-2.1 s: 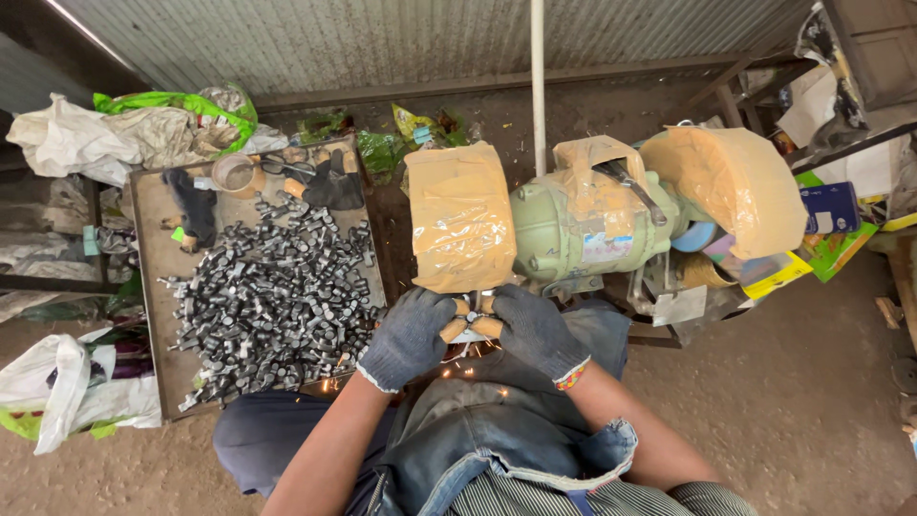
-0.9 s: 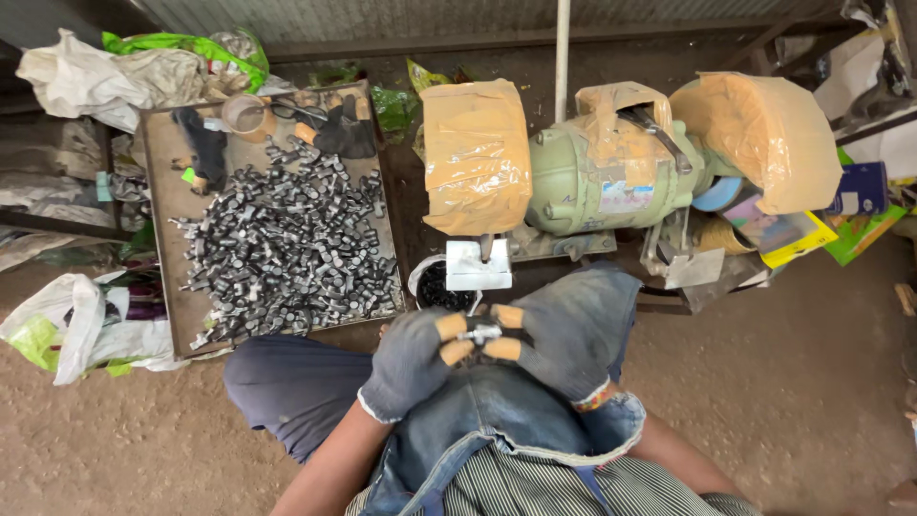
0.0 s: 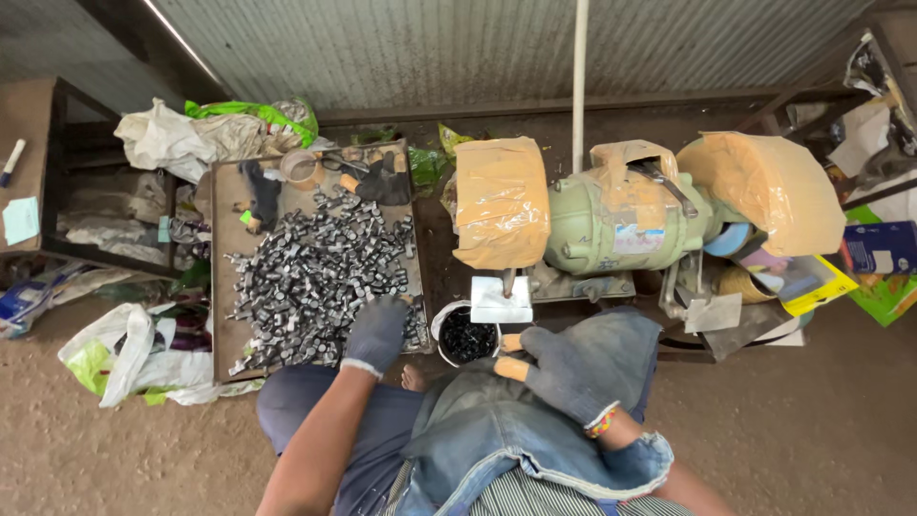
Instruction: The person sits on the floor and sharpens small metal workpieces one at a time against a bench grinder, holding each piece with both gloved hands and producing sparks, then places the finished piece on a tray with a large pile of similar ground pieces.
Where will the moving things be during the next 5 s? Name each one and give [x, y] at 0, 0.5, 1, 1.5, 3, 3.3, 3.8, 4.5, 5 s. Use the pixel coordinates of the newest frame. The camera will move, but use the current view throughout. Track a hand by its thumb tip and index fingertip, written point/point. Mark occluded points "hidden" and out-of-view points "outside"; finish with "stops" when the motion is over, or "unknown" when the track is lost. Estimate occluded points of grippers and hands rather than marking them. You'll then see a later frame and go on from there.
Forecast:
small metal workpiece: hidden hidden hidden hidden hidden hidden [509, 296] [499, 299] [505, 351]
left hand: [404, 316]/[406, 303] [489, 320]/[480, 297] [495, 305]/[491, 293] [490, 310]/[491, 296] [432, 309]/[417, 286] [476, 348]/[479, 319] [501, 303]/[499, 285] [483, 306]/[482, 292] [492, 359]/[487, 339]
right hand: [499, 366]/[509, 350] [512, 327]/[520, 307] [514, 309]/[517, 293] [511, 308]/[513, 292] [498, 359]/[504, 339] [495, 380]/[491, 350] [510, 313]/[517, 295] [501, 311]/[512, 292] [508, 356]/[511, 333]

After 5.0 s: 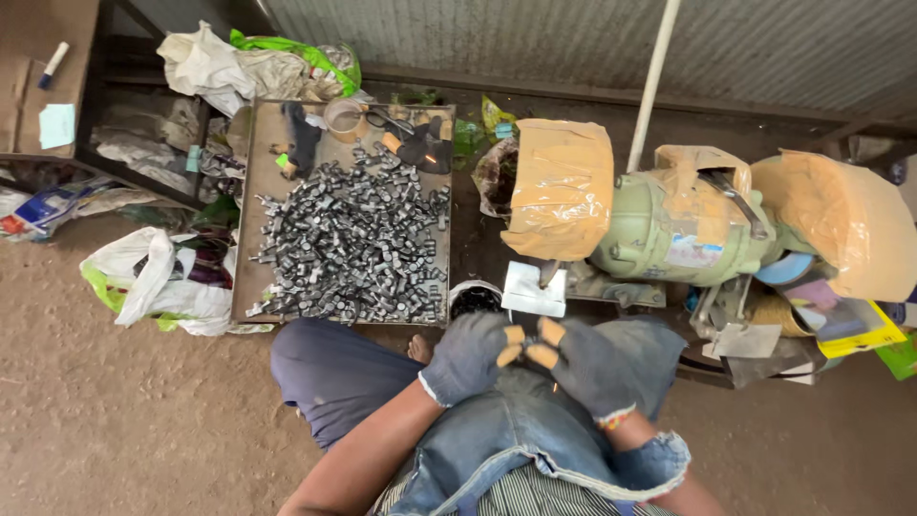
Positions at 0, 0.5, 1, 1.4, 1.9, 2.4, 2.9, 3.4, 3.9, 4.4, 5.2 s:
small metal workpiece: hidden hidden [510, 335] [543, 286] [537, 289] [529, 297] hidden hidden hidden hidden hidden
small metal workpiece: hidden hidden hidden hidden hidden hidden hidden hidden [542, 289] [537, 291] [515, 337]
left hand: [513, 347]/[511, 326] [428, 305]/[439, 289] [500, 324]/[502, 315] [536, 294]/[533, 269] [522, 295]/[522, 281] [516, 315]/[511, 301] [433, 304]/[432, 285] [515, 337]/[515, 296] [535, 297]/[531, 272] [527, 296]/[524, 283] [484, 349]/[487, 327]
right hand: [532, 347]/[537, 325] [520, 351]/[531, 339] [516, 357]/[514, 321] [543, 303]/[555, 288] [535, 300]/[548, 286] [531, 308]/[550, 293] [523, 348]/[533, 333] [516, 370]/[513, 324] [544, 305]/[557, 290] [538, 301]/[549, 283] [532, 347]/[539, 328]

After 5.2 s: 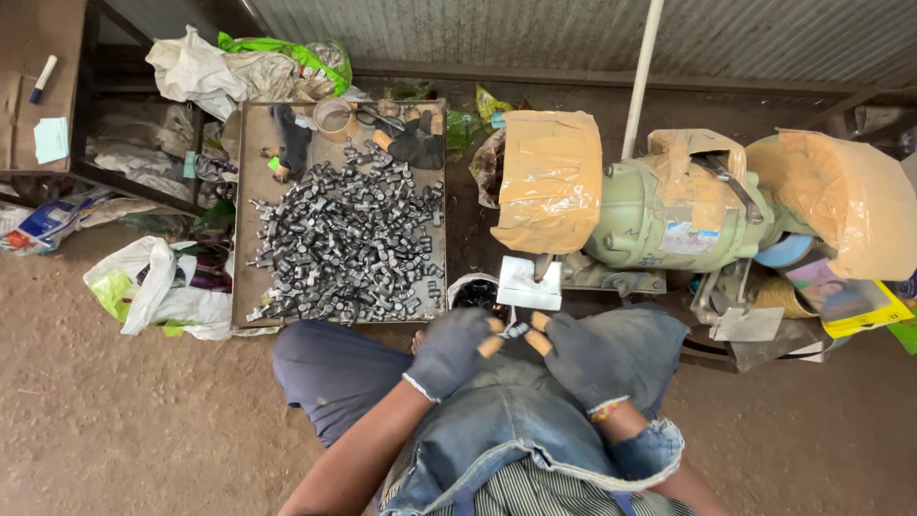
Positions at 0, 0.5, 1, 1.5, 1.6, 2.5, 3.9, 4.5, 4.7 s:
small metal workpiece: hidden hidden hidden hidden hidden hidden [538, 282] [525, 280] [518, 278]
left hand: [483, 344]/[485, 322] [432, 311]/[434, 287] [504, 293]/[497, 263] [528, 290]/[526, 274] [526, 292]/[526, 275] [507, 309]/[506, 293] [528, 287]/[526, 267] [508, 286]/[509, 270] [506, 293]/[500, 278]
right hand: [531, 341]/[537, 321] [516, 349]/[524, 330] [529, 319]/[541, 300] [537, 296]/[544, 277] [537, 296]/[545, 276] [524, 307]/[543, 290] [535, 296]/[546, 279] [522, 291]/[541, 275] [522, 290]/[546, 279]

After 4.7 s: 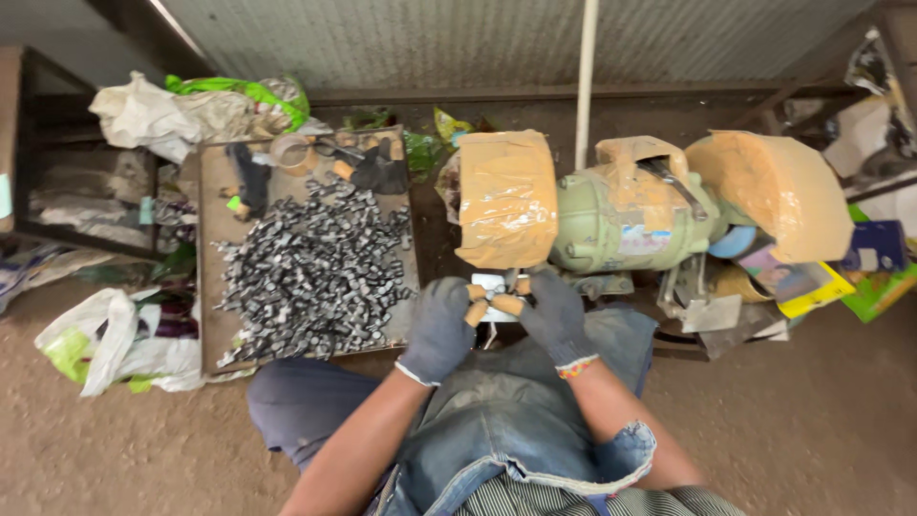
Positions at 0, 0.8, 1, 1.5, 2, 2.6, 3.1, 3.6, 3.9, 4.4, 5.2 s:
small metal workpiece: hidden hidden hidden [509, 299] [506, 297] [490, 293] hidden hidden hidden hidden hidden
left hand: [480, 310]/[472, 295] [378, 292]/[373, 271] [392, 301]/[386, 284] [498, 304]/[492, 278] [492, 307]/[486, 291] [481, 307]/[475, 292] [392, 313]/[371, 289] [464, 356]/[474, 324] [491, 312]/[484, 286] [490, 302]/[489, 286] [484, 332]/[480, 313]
right hand: [495, 304]/[517, 292] [504, 356]/[511, 338] [495, 366]/[500, 336] [509, 312]/[519, 293] [509, 311]/[511, 288] [495, 305]/[513, 289] [495, 358]/[505, 346] [494, 358]/[495, 324] [513, 321]/[520, 302] [509, 311]/[512, 289] [499, 329]/[512, 304]

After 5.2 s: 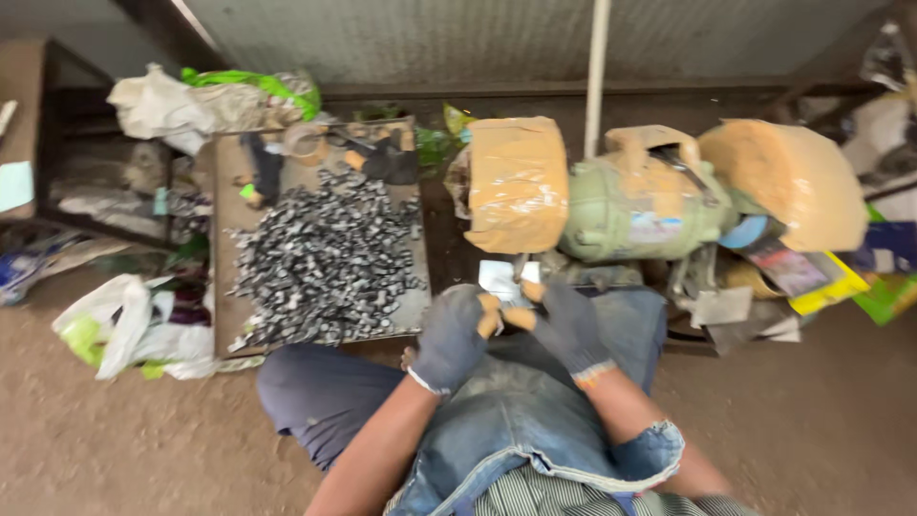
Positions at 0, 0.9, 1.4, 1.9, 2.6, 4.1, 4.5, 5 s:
small metal workpiece: hidden [485, 341] [518, 281] [509, 283] [490, 330] hidden hidden hidden
small metal workpiece: hidden hidden hidden hidden hidden [515, 285] [509, 283] [509, 323]
left hand: [492, 319]/[488, 300] [469, 343]/[469, 313] [506, 292]/[497, 269] [487, 292]/[491, 278] [467, 329]/[463, 317] [494, 292]/[495, 276] [492, 290]/[493, 277] [497, 335]/[490, 324]
right hand: [507, 316]/[520, 292] [503, 355]/[503, 331] [519, 298]/[527, 280] [511, 294]/[519, 276] [508, 343]/[520, 335] [518, 298]/[521, 279] [509, 296]/[518, 277] [511, 332]/[527, 321]

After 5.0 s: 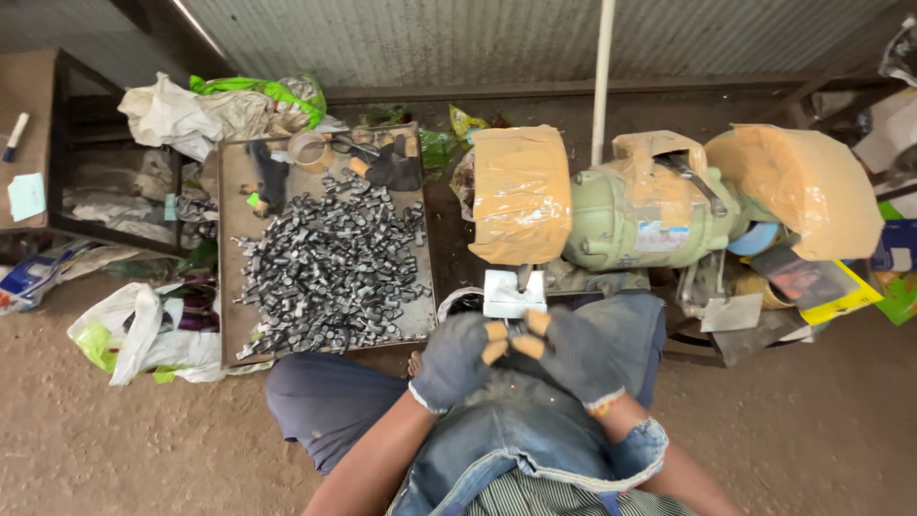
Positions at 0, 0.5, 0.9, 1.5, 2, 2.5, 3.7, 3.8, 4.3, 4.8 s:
small metal workpiece: hidden hidden hidden [521, 295] [509, 293] [495, 335] hidden hidden hidden hidden
small metal workpiece: hidden hidden hidden hidden hidden hidden [523, 291] [521, 292] [520, 295] [504, 288]
left hand: [502, 344]/[495, 333] [410, 291]/[419, 273] [495, 347]/[511, 314] [510, 301]/[499, 285] [494, 298]/[494, 282] [474, 342]/[472, 320] [511, 297]/[499, 282] [510, 298]/[498, 285] [506, 304]/[503, 290] [494, 298]/[490, 283]
right hand: [516, 342]/[533, 330] [511, 360]/[519, 344] [513, 341]/[511, 317] [526, 307]/[528, 289] [512, 303]/[526, 288] [517, 350]/[525, 337] [522, 305]/[528, 282] [522, 306]/[526, 283] [521, 308]/[525, 284] [506, 302]/[526, 285]

